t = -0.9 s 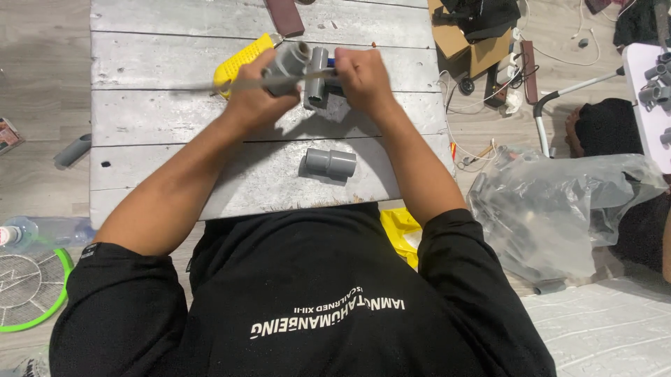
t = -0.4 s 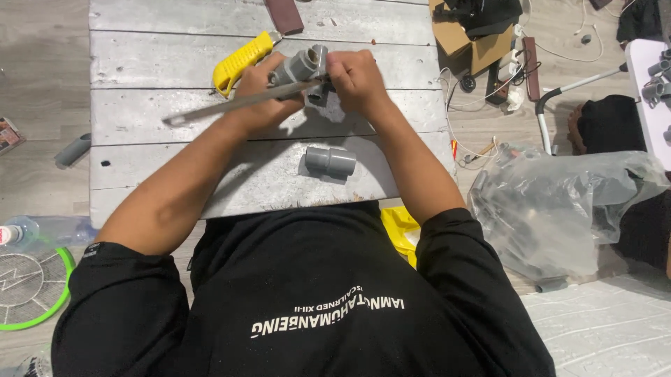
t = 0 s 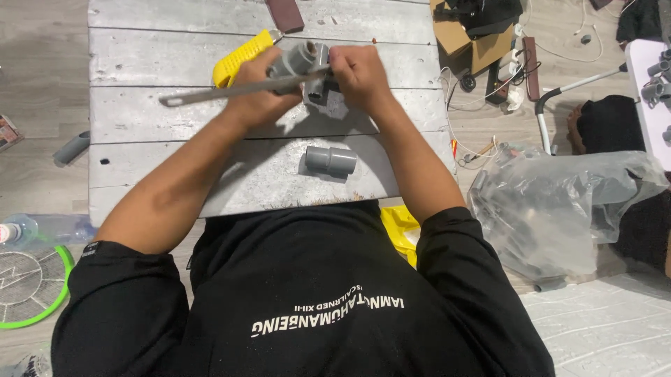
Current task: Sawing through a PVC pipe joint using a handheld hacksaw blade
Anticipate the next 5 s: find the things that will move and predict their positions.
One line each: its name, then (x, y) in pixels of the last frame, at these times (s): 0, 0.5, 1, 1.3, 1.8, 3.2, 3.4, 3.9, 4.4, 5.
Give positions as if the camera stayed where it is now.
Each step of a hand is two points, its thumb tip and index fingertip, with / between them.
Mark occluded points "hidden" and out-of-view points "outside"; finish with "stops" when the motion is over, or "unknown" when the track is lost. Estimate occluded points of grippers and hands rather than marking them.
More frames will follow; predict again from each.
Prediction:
gray PVC pipe joint: (292, 65) (274, 54) (289, 64) (275, 52) (291, 68) (275, 54) (273, 52) (268, 66) (277, 64) (276, 77)
metal hacksaw blade: (250, 89) (261, 67) (264, 87) (266, 66) (254, 95) (276, 85) (282, 88) (268, 95) (266, 97) (261, 114)
left hand: (297, 92)/(291, 72) (286, 79)/(279, 65) (297, 94)/(293, 71) (291, 78)/(289, 56) (300, 93)/(290, 79) (287, 75)/(277, 57) (285, 67)/(272, 53) (283, 80)/(272, 48) (279, 63)/(276, 45) (289, 91)/(275, 67)
right hand: (331, 55)/(340, 81) (345, 45)/(350, 71) (341, 53)/(343, 77) (350, 43)/(354, 68) (333, 58)/(338, 82) (341, 43)/(353, 66) (339, 40)/(346, 61) (341, 36)/(350, 58) (343, 46)/(351, 63) (333, 56)/(340, 78)

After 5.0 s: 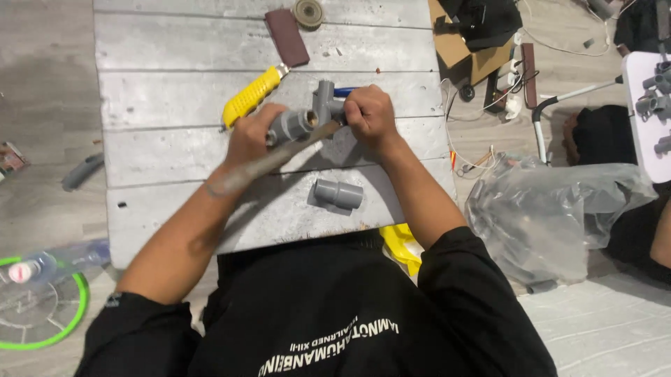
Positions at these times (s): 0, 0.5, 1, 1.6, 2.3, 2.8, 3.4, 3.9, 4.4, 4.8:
gray PVC pipe joint: (291, 126) (295, 122) (277, 111) (290, 118) (275, 104) (268, 101) (291, 117) (291, 114) stops
metal hacksaw blade: (277, 158) (272, 144) (272, 124) (278, 136) (277, 118) (276, 111) (269, 133) (258, 135) (263, 129) (267, 131)
left hand: (303, 138)/(290, 117) (313, 136)/(297, 127) (299, 131)/(293, 117) (302, 138)/(301, 127) (291, 122)/(287, 112) (289, 121)/(282, 103) (304, 135)/(300, 123) (301, 135)/(293, 119) (294, 133)/(287, 109) (295, 135)/(288, 112)
right hand: (346, 103)/(352, 118) (346, 102)/(354, 119) (348, 97)/(351, 117) (350, 99)/(357, 121) (355, 88)/(362, 114) (360, 86)/(364, 110) (345, 98)/(347, 120) (343, 103)/(346, 119) (346, 97)/(357, 119) (348, 99)/(359, 120)

